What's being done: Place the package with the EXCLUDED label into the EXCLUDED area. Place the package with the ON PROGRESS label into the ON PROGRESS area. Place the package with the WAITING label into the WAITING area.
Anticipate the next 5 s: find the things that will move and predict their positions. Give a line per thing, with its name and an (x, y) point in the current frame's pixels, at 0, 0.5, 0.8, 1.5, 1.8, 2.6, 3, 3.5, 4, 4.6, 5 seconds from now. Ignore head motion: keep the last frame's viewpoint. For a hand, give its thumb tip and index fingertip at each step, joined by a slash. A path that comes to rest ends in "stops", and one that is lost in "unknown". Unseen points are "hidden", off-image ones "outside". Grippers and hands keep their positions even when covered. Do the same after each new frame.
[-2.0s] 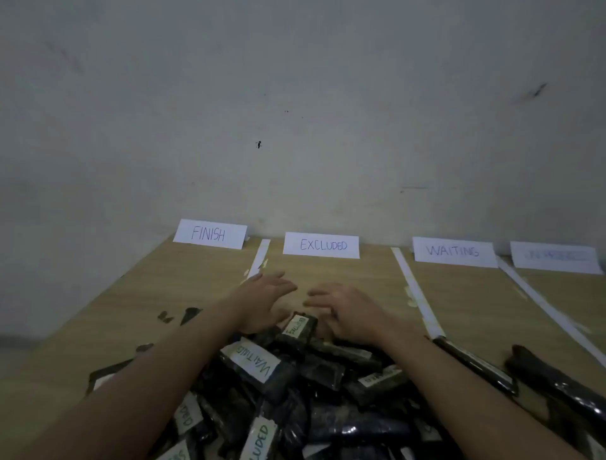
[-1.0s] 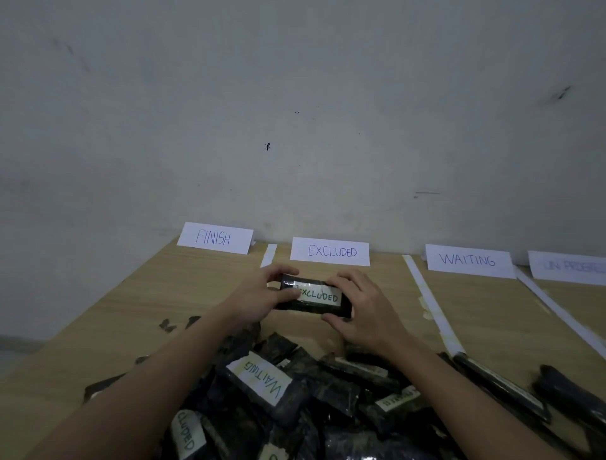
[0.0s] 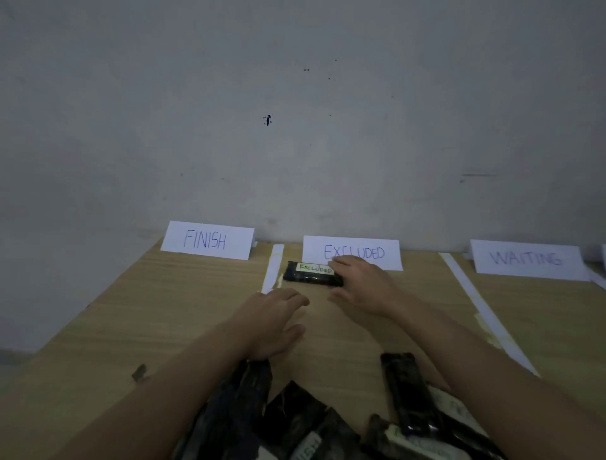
black package labeled ON PROGRESS: (407, 391) (407, 391) (392, 372) (413, 310) (453, 304) outside outside outside outside stops
left hand: (310, 321)/(316, 292) (367, 367)/(387, 334) (395, 398)/(404, 359) (389, 284)/(401, 294) (432, 319)/(434, 311) outside outside outside outside outside outside
right hand: (329, 288)/(327, 256) (434, 381)/(390, 369) (425, 380)/(398, 364) (452, 329)/(447, 314) (441, 345)/(437, 333) outside outside outside outside outside outside

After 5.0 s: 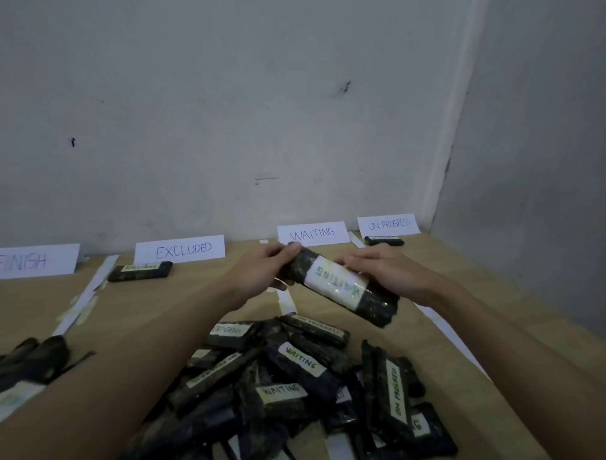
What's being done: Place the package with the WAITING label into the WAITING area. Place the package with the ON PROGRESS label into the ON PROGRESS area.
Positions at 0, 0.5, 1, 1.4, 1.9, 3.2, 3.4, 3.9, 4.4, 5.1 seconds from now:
long black roll package labeled WAITING: (339, 284) (291, 276) (302, 258) (300, 261) (304, 248) stops
black package labeled ON PROGRESS: (315, 329) (315, 329) (315, 329) (315, 329) (315, 329) (310, 322) (303, 302) (239, 282) (226, 281) (396, 254)
left hand: (299, 243)/(306, 254) (274, 212)/(269, 228) (281, 258)/(281, 251) (278, 248)/(284, 251) (266, 261)/(266, 254) (288, 314)/(288, 298) (278, 294)/(274, 276) (208, 280)/(214, 270) (199, 275)/(199, 269) (368, 271)/(365, 253)
right hand: (344, 258)/(329, 269) (304, 280)/(298, 272) (303, 265)/(312, 266) (304, 282)/(294, 253) (301, 250)/(293, 233) (313, 329)/(299, 309) (310, 313)/(303, 275) (244, 306)/(242, 268) (233, 311)/(224, 277) (393, 258)/(388, 242)

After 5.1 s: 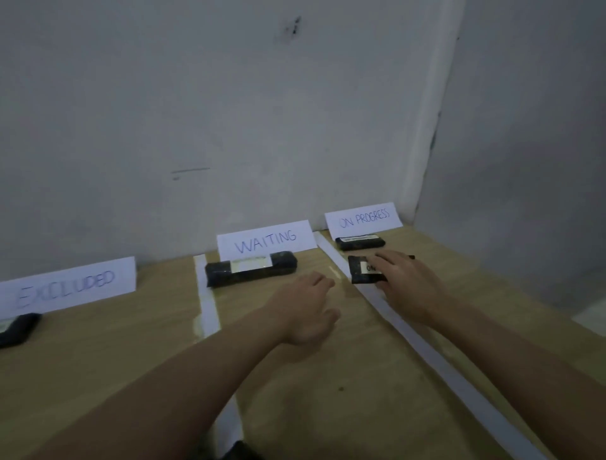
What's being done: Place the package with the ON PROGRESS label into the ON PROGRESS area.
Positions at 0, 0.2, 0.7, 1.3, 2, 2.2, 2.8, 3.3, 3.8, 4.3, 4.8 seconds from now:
black package labeled ON PROGRESS: (379, 268) (379, 262) (365, 253) (371, 253) stops
black package labeled ON PROGRESS: outside outside outside outside outside outside outside (337, 349) (404, 236) (393, 236) (401, 237)
left hand: (342, 305)/(336, 273) (351, 296)/(346, 273) (348, 302)/(346, 277) (287, 395)/(294, 355) outside outside outside (306, 364)/(306, 354) (382, 290)/(381, 268) (387, 295)/(388, 270) (363, 318)/(361, 290)
right hand: (376, 276)/(367, 252) (377, 267)/(368, 245) (367, 262)/(355, 238) (340, 386)/(314, 353) outside outside outside/(318, 414) (350, 397)/(339, 344) (411, 243)/(403, 222) (406, 240)/(392, 225) (395, 270)/(384, 246)

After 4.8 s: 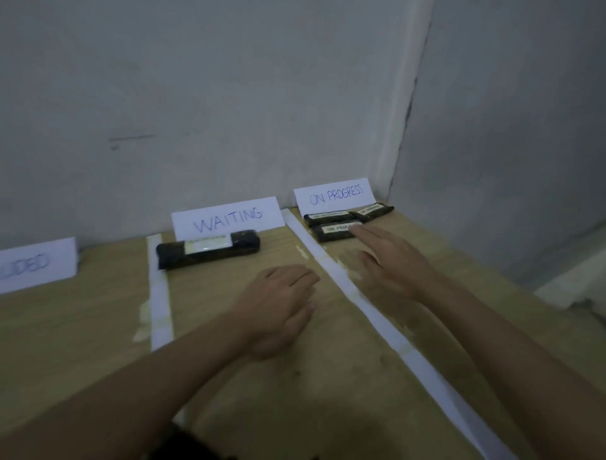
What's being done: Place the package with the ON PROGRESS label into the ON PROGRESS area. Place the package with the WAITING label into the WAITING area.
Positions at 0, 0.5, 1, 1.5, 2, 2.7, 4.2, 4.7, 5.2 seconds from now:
black package labeled ON PROGRESS: hidden outside outside (210, 456) (327, 338) (395, 220) stops
left hand: (321, 299)/(324, 269) outside/(271, 424) outside (117, 437)/(157, 420) (295, 333)/(304, 316) (362, 292)/(363, 262) outside outside outside
right hand: (361, 248)/(352, 222) outside/(256, 452) outside outside/(217, 418) (348, 380)/(328, 335) (403, 233)/(389, 210) outside outside/(304, 442) outside

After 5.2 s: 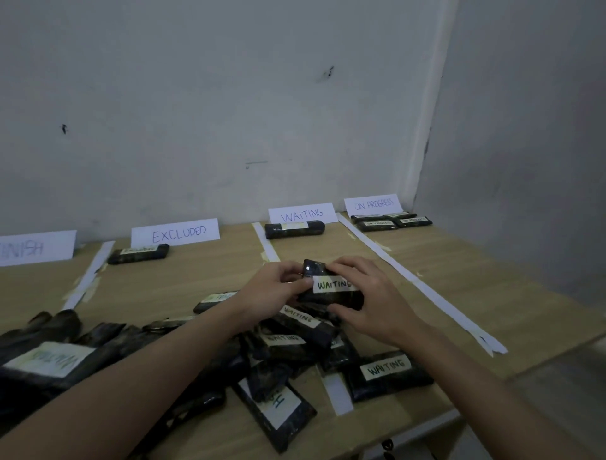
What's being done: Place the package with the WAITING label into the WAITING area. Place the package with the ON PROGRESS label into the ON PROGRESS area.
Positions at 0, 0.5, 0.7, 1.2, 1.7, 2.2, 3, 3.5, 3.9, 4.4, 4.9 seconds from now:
small black package labeled WAITING: (332, 285) (290, 260) (294, 244) (297, 243) stops
black package labeled ON PROGRESS: (316, 307) (316, 307) (316, 307) (316, 307) (316, 309) (326, 281) (317, 253) (349, 257) (378, 243) (388, 234) (389, 234)
left hand: (312, 279)/(318, 274) (268, 264)/(271, 262) (268, 261)/(270, 259) (279, 260)/(284, 250) (293, 293)/(311, 286) (307, 264)/(316, 265) (306, 265)/(306, 258) (324, 249)/(327, 248) (357, 238)/(360, 237) (365, 262)/(367, 250) (342, 259)/(343, 258)
right hand: (328, 307)/(325, 261) (298, 271)/(289, 240) (298, 251)/(293, 226) (301, 249)/(293, 232) (318, 293)/(302, 282) (344, 267)/(336, 261) (333, 236)/(325, 225) (342, 267)/(347, 248) (379, 252)/(373, 227) (387, 239)/(380, 226) (363, 244)/(356, 237)

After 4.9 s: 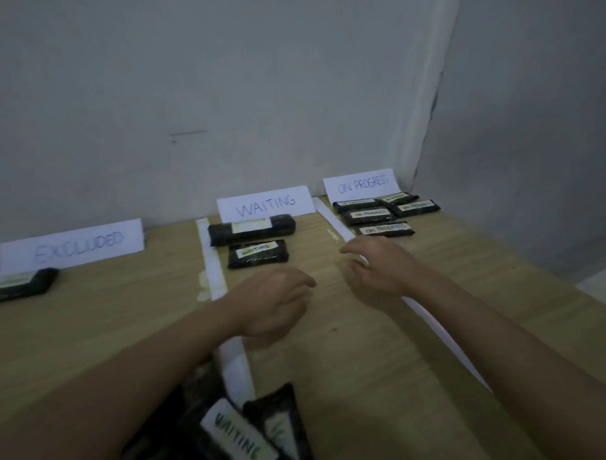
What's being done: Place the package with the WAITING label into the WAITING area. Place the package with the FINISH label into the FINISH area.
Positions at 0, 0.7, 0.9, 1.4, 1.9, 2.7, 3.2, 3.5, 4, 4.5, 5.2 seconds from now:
black package labeled WAITING: (235, 434) (218, 425) (214, 415) (159, 397) (188, 313) (311, 242) stops
black package labeled FINISH: hidden hidden hidden hidden (203, 406) (203, 406) (203, 406) (203, 406) (187, 389) (220, 303) (113, 294)
left hand: (314, 295)/(319, 283) (104, 434)/(147, 384) (132, 432)/(159, 393) (110, 417)/(94, 395) (149, 347)/(137, 306) (275, 293)/(272, 268) (276, 307)/(277, 279) (210, 351)/(237, 324) (174, 383)/(199, 338) (171, 304)/(185, 290) (58, 321)/(91, 311)
right hand: (348, 258)/(338, 244) outside/(207, 398) outside/(198, 378) (153, 447)/(137, 371) (198, 337)/(180, 294) (316, 258)/(305, 233) (310, 270)/(296, 240) (276, 349)/(253, 334) (216, 379)/(176, 367) (274, 308)/(265, 285) (94, 358)/(125, 332)

